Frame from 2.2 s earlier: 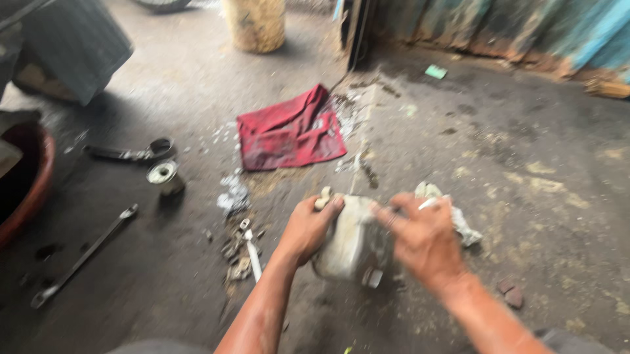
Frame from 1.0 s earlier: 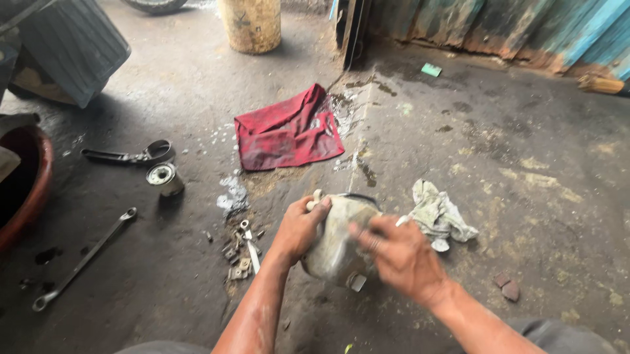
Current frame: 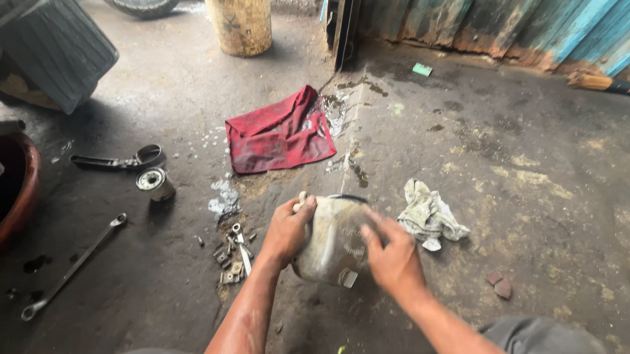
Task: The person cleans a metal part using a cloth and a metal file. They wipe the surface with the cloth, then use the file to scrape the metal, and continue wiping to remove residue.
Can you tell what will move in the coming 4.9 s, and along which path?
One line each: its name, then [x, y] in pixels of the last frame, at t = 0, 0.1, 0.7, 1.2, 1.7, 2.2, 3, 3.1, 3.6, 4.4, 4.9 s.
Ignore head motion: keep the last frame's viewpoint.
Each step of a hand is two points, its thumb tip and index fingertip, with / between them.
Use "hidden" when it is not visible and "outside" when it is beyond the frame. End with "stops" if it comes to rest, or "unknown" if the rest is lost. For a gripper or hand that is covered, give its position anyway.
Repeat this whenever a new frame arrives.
silver metal engine cover: [333, 241] [329, 239] [334, 242] [333, 239] [331, 239] [336, 241] [349, 247] [347, 244] [351, 251] [357, 249] [351, 246]
flat metal file blade: [374, 232] [374, 233] [383, 231] [378, 237] [378, 237] [387, 230] [405, 241] [403, 250] [408, 248] [409, 252] [403, 248]
left hand: [312, 200]/[315, 210] [312, 199]/[317, 205] [316, 202]/[317, 207] [316, 198]/[320, 205] [313, 197]/[321, 204] [315, 201]/[318, 207] [336, 206]/[333, 209] [335, 201]/[329, 200] [338, 212]/[334, 210] [352, 209]/[340, 202] [346, 209]/[342, 204]
right hand: [364, 225]/[365, 203] [357, 242]/[353, 220] [368, 224]/[373, 204] [360, 236]/[363, 214] [351, 238]/[352, 213] [367, 228]/[375, 207] [390, 218]/[390, 201] [385, 222]/[389, 195] [383, 216]/[387, 204] [397, 237]/[402, 214] [382, 228]/[393, 208]

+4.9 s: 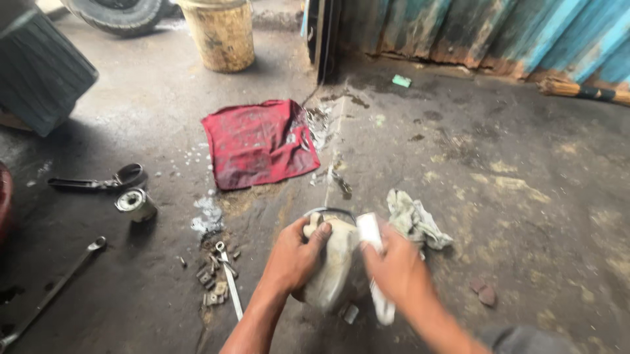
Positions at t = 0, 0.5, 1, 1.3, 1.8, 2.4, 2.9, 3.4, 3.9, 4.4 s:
silver metal engine cover: [335, 264] [326, 246] [337, 269] [361, 264] [327, 238] [338, 239] [344, 255] [340, 252] [339, 238] [319, 235]
dirty whitish rag: [416, 220] [404, 217] [342, 207] [420, 204] [403, 227] [413, 209] [366, 213] [381, 194] [387, 191] [354, 187]
flat metal file blade: [376, 267] [388, 304] stops
left hand: [328, 227]/[324, 221] [285, 208]/[301, 212] [330, 228]/[335, 229] [317, 212]/[331, 225] [260, 201]/[290, 205] [274, 200]/[299, 207] [332, 229]/[330, 231] [336, 233]/[328, 224] [272, 210]/[298, 207] [252, 207]/[287, 205]
right hand: [365, 243]/[376, 222] [395, 237]/[406, 212] [355, 218]/[359, 206] [436, 194]/[424, 197] [404, 197]/[403, 197] [439, 183]/[423, 188] [377, 204]/[375, 207] [363, 218]/[364, 212] [401, 199]/[390, 194] [360, 217]/[356, 198]

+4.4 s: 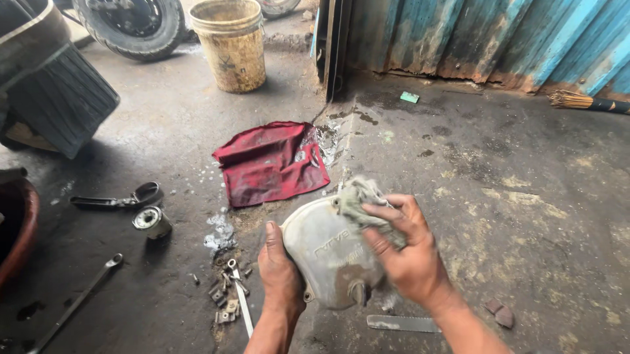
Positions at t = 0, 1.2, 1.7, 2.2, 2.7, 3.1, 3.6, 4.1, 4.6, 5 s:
silver metal engine cover: [332, 253] [292, 222] [322, 226] [317, 220] [322, 235] [323, 240] [283, 218] [298, 227] [298, 222] [286, 219]
dirty whitish rag: [366, 206] [401, 262] [332, 226] [305, 233] [349, 254] [416, 274] [340, 305] [345, 269] [335, 250] [398, 236]
left hand: [266, 224]/[300, 223] [220, 220]/[260, 208] [301, 224]/[311, 223] [256, 221]/[272, 209] [273, 218]/[295, 224] [258, 220]/[289, 218] [215, 226]/[250, 216] [234, 239]/[263, 224] [229, 234]/[262, 217] [225, 238]/[253, 219]
right hand: [373, 236]/[368, 216] [403, 268]/[413, 245] [335, 267]/[326, 236] [314, 282]/[294, 262] [357, 293]/[349, 268] [397, 245]/[402, 238] [366, 267]/[361, 250] [317, 284]/[330, 255] [319, 279]/[329, 248] [402, 233]/[398, 221]

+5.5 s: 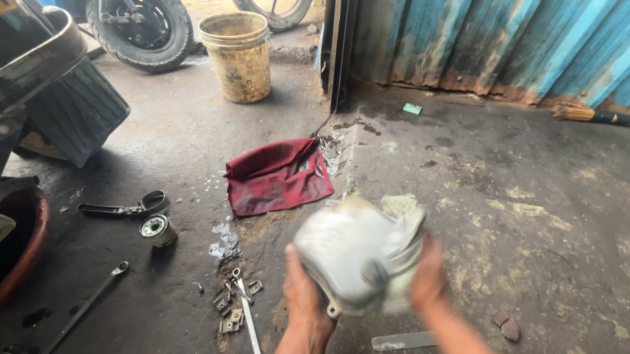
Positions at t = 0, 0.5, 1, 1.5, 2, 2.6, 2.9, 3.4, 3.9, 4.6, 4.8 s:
silver metal engine cover: [346, 254] [349, 258] [364, 294] [349, 272] [339, 269] [347, 279] stops
dirty whitish rag: [404, 241] [419, 266] [403, 280] [373, 248] hidden hidden hidden hidden hidden hidden hidden
flat metal file blade: [406, 340] [406, 340] [406, 340] [406, 340] [398, 349] [437, 299] [407, 272] [406, 272] [411, 272] stops
left hand: [286, 250]/[313, 246] [287, 245]/[318, 240] [362, 280]/[351, 275] [323, 252]/[330, 262] [294, 246]/[303, 259] [307, 254]/[317, 259] [310, 253]/[321, 263] [311, 254]/[320, 259] [314, 253]/[321, 263] [314, 254]/[320, 262] [312, 252]/[317, 271]
right hand: [407, 232]/[396, 230] [390, 258]/[394, 241] [398, 241]/[379, 246] [364, 265]/[376, 243] outside/[401, 329] [419, 283]/[413, 264] [385, 263]/[383, 256] stops

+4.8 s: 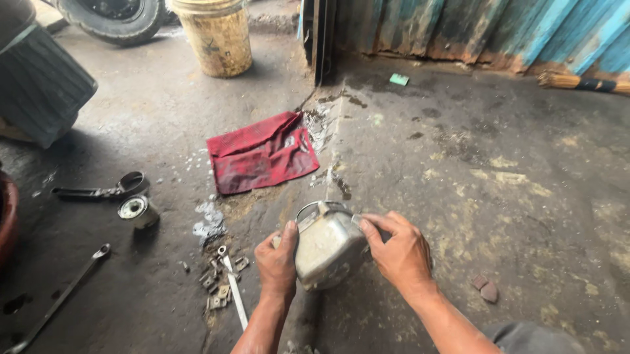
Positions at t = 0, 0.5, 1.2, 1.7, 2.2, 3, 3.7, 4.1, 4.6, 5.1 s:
flat metal file blade: [380, 231] [382, 232] [371, 230] [366, 232] [368, 230] [361, 229] [354, 228] [350, 228] [356, 229] [361, 230]
left hand: [292, 223]/[299, 242] [288, 223]/[298, 234] [294, 220]/[300, 241] [293, 219]/[297, 241] [291, 221]/[297, 243] [293, 215]/[298, 239] [290, 214]/[294, 243] [291, 214]/[296, 242] [304, 214]/[303, 244] [304, 212]/[306, 240]
right hand: [362, 225]/[364, 218] [364, 228]/[364, 222] [358, 227]/[362, 213] [349, 226]/[355, 215] [347, 231]/[351, 222] [330, 248]/[334, 231] [334, 232]/[340, 216] [337, 229]/[343, 212] [342, 224]/[341, 211] [334, 236]/[333, 224]

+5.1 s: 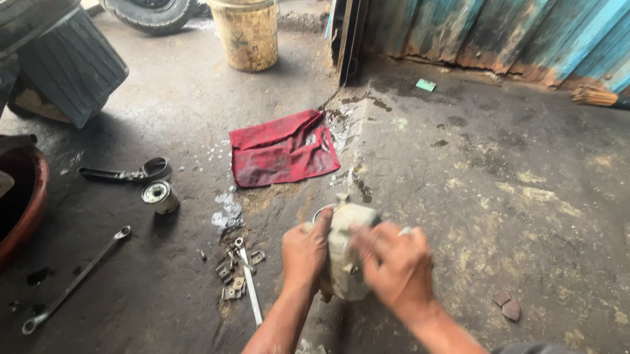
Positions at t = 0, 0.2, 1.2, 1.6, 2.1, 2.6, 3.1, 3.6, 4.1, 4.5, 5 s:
silver metal engine cover: [348, 250] [350, 261] [343, 254] [347, 257] [350, 259] [342, 255] stops
flat metal file blade: [394, 232] [391, 229] [373, 239] [399, 221] [396, 216] [383, 232] [375, 241] [373, 243] [374, 240] [372, 245] [381, 237]
left hand: [329, 210]/[328, 238] [339, 214]/[342, 230] [326, 211]/[335, 224] [330, 212]/[335, 225] [339, 213]/[337, 230] [320, 209]/[329, 225] [314, 212]/[321, 228] [314, 210]/[324, 225] [313, 210]/[323, 223] [311, 210]/[323, 224] [317, 211]/[325, 228]
right hand: [360, 236]/[360, 224] [374, 218]/[377, 204] [361, 234]/[360, 217] [368, 234]/[356, 222] [380, 227]/[363, 214] [370, 233]/[366, 213] [364, 242]/[361, 221] [369, 231]/[364, 213] [366, 234]/[364, 219] [364, 243]/[358, 225] [366, 236]/[361, 217]

